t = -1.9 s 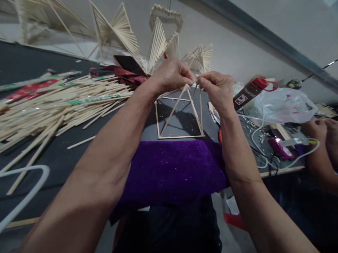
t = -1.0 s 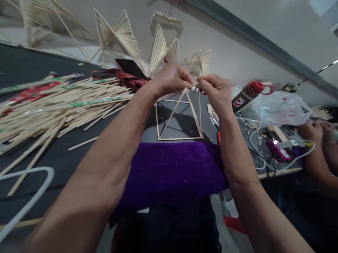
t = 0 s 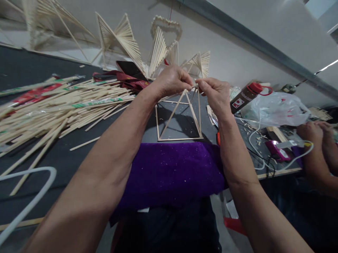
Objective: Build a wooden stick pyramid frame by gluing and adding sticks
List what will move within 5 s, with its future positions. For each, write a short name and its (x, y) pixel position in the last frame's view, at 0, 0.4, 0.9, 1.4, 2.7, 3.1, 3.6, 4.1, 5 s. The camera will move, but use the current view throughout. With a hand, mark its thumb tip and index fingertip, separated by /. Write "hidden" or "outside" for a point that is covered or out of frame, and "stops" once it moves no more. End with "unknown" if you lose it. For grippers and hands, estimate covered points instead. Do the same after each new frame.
pink hot glue gun: hidden hidden (227, 117) (228, 116) (270, 84) (237, 91) (228, 92) (226, 91) (239, 105)
right hand: (199, 81)/(194, 84) (200, 80)/(195, 84) (219, 84)/(217, 86) (231, 125)/(233, 127) (262, 94)/(255, 92) (230, 102)/(226, 104) (221, 101)/(220, 107) (220, 101)/(219, 107) (234, 106)/(234, 109)

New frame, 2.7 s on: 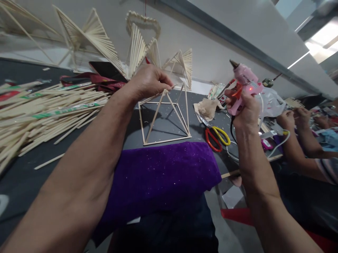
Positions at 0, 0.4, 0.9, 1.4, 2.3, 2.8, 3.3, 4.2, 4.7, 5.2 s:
pink hot glue gun: (246, 81) (216, 90) (207, 91) (206, 90) (222, 102) (211, 110) (211, 111) (211, 116) stops
right hand: (241, 90)/(235, 89) (211, 100)/(209, 103) (203, 100)/(203, 106) (203, 100)/(203, 106) (218, 103)/(219, 106) (213, 112)/(219, 117) (187, 81)/(184, 80) (182, 84)/(178, 82) stops

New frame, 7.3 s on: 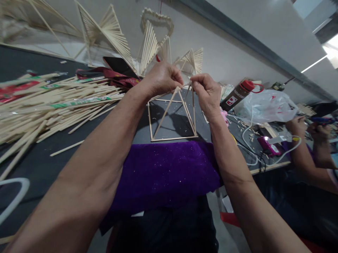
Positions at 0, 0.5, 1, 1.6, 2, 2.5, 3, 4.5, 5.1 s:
right hand: (194, 81)/(190, 82) (189, 86)/(189, 83) (188, 83)/(190, 84) (189, 82)/(189, 82) (187, 82)/(189, 83) (187, 87)/(189, 83) (191, 86)/(190, 83) (196, 85)/(190, 84) (196, 85)/(190, 86)

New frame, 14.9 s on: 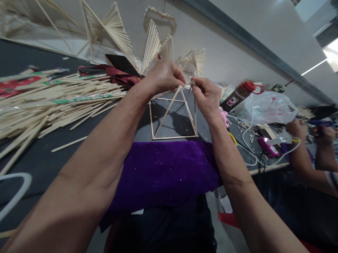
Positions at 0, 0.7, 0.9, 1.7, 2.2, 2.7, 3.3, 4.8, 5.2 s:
right hand: (194, 88)/(189, 83) (194, 88)/(188, 83) (194, 88)/(188, 82) (194, 87)/(189, 82) (194, 86)/(189, 82) (197, 85)/(190, 78) (195, 86)/(189, 82) (196, 90)/(197, 92) (200, 87)/(199, 92)

